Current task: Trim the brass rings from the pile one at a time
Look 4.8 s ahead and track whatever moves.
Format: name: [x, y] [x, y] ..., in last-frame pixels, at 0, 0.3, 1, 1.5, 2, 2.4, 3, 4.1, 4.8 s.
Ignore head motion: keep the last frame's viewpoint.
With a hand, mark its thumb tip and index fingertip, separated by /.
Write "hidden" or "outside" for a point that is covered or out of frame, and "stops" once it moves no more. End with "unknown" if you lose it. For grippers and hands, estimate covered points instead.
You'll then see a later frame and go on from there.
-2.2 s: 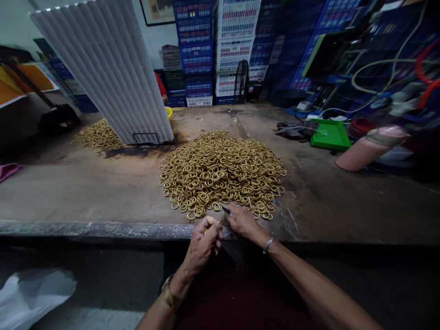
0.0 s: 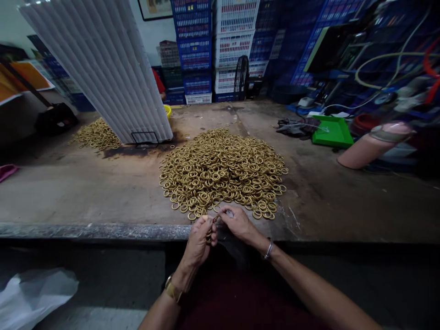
small dark trimming knife: [228, 213] [219, 222] [220, 205] [222, 203] [226, 208] [226, 210] [225, 209] [219, 224] [219, 223]
brass ring: [215, 219] [212, 221] [211, 229] hidden hidden hidden hidden hidden hidden
brass ring: hidden hidden hidden [219, 212] [219, 222] [217, 222] [216, 220] [214, 219] [212, 221]
left hand: [212, 218]/[213, 223] [211, 217]/[212, 223] [209, 222]/[210, 227] [208, 221]/[209, 224] [217, 223]/[221, 218] [214, 221]/[216, 222] [216, 220]/[218, 227] [215, 220]/[218, 225] [213, 220]/[215, 229]
right hand: [221, 214]/[220, 218] [221, 226]/[217, 228] [217, 209]/[219, 203] [224, 208]/[221, 206] [222, 223]/[222, 218] [218, 214]/[220, 219] [217, 214]/[218, 220] [223, 228]/[217, 229] [223, 225]/[218, 227]

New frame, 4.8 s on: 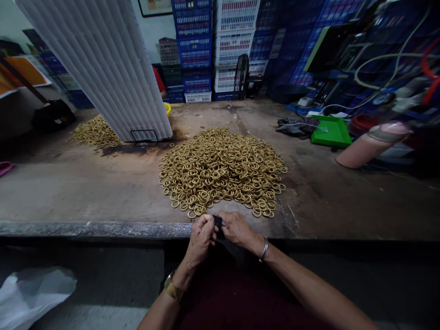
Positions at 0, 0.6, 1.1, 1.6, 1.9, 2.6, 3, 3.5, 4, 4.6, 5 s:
small dark trimming knife: [219, 221] [221, 211] [211, 200] [223, 198] [232, 197] [231, 207] [230, 207] [227, 219] [220, 222] [203, 196] [220, 194]
brass ring: [212, 219] [217, 233] hidden hidden hidden hidden hidden hidden hidden hidden hidden
brass ring: hidden hidden hidden [218, 200] [222, 204] [217, 216] [221, 219] [221, 218] [215, 219] [203, 224] [201, 227]
left hand: [213, 218]/[215, 227] [215, 234]/[217, 240] unknown
right hand: [223, 224]/[218, 225] [223, 216]/[219, 214] [212, 203]/[210, 200] [218, 199]/[217, 200] [223, 204]/[224, 203] [220, 212]/[223, 213] [222, 212]/[224, 218] [226, 224]/[224, 228] [224, 224]/[220, 226] [202, 199]/[202, 196] [214, 196]/[213, 199]

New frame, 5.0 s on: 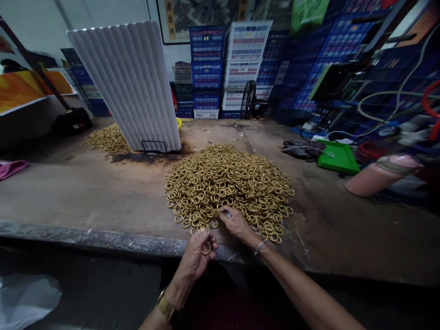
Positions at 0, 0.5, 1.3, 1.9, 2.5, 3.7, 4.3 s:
small dark trimming knife: [225, 213] [235, 223] [234, 230] [225, 242] [230, 220] [233, 230] [226, 242]
brass ring: [219, 214] [223, 231] [222, 239] [220, 239] [212, 259] hidden hidden
left hand: [209, 229]/[210, 236] [224, 231]/[225, 235] [223, 237]/[224, 245] [222, 235]/[221, 245] [216, 238]/[218, 241] [223, 236]/[224, 244] [223, 235]/[221, 244]
right hand: [219, 213]/[218, 217] [224, 227]/[227, 233] [225, 232]/[226, 238] [229, 246]/[223, 247] [228, 223]/[227, 218] [224, 231]/[228, 237] [228, 246]/[224, 245]

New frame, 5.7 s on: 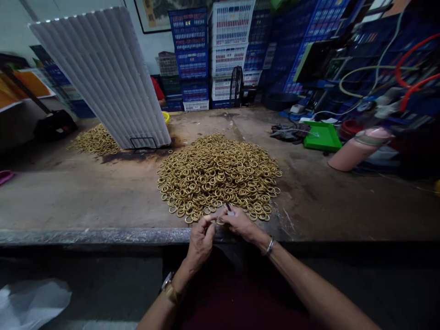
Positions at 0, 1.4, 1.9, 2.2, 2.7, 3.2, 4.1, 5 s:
small dark trimming knife: [229, 209] [220, 223] [221, 212] [212, 209] [228, 209] [222, 212] [218, 225] [214, 204]
brass ring: [219, 221] [213, 224] [208, 228] [202, 240] hidden hidden hidden hidden
brass ring: hidden hidden hidden hidden [215, 218] [212, 220] [211, 222] [203, 242]
left hand: [217, 225]/[217, 218] [212, 221]/[212, 229] [207, 223]/[209, 230] [203, 223]/[207, 222] [208, 219]/[209, 217] [213, 221]/[216, 225] [212, 220]/[212, 227] [203, 227]/[206, 227]
right hand: [222, 219]/[223, 219] [219, 226]/[217, 231] [222, 216]/[218, 213] [216, 214]/[213, 211] [218, 215]/[221, 218] [213, 215]/[218, 221] [219, 228]/[217, 231] [214, 207]/[215, 203]

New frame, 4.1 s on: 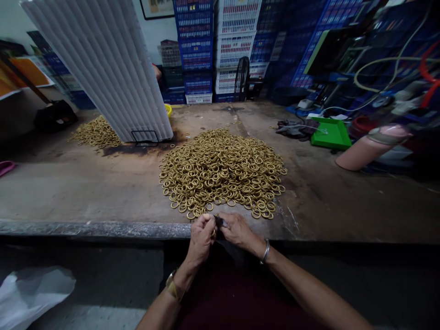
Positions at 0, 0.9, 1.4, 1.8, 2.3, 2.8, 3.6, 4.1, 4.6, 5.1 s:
small dark trimming knife: [221, 222] [217, 200] [220, 201] [237, 204] [241, 214] [236, 220] [228, 232] [219, 208] [218, 205] [218, 208]
brass ring: [214, 219] [206, 239] [207, 243] hidden hidden hidden hidden hidden hidden hidden
brass ring: hidden hidden hidden [224, 208] [229, 229] [225, 227] [224, 229] hidden hidden hidden
left hand: [215, 217]/[215, 224] [206, 224]/[209, 224] [210, 226]/[212, 230] [216, 220]/[216, 216] [229, 233]/[234, 228] [228, 228]/[228, 234] [224, 228]/[223, 235] [231, 263]/[229, 264] unknown
right hand: [221, 224]/[219, 227] [216, 203]/[218, 200] [222, 205]/[219, 201] [225, 206]/[227, 209] [229, 222]/[231, 223] [227, 225]/[230, 230] [231, 235]/[227, 234] [222, 212]/[220, 205] [221, 209]/[217, 207] [217, 211]/[216, 206]

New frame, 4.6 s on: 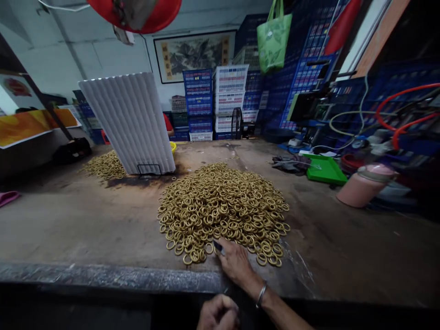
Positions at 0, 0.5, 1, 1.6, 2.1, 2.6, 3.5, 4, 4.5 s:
small dark trimming knife: [218, 246] [218, 250] [231, 251] [232, 258] [235, 257] [225, 276] [234, 253] [232, 260] [233, 257]
brass ring: hidden hidden [220, 253] [220, 267] [223, 271] [218, 271] [210, 294] hidden hidden
brass ring: hidden hidden hidden hidden hidden hidden [229, 258] [220, 274] [221, 271]
right hand: [222, 251]/[217, 248] [217, 253]/[216, 247] [221, 254]/[224, 259] [220, 262]/[225, 269] [224, 261]/[225, 267] [230, 282]/[225, 283] [232, 257]/[231, 258] [222, 268]/[225, 272] [224, 263]/[225, 269]

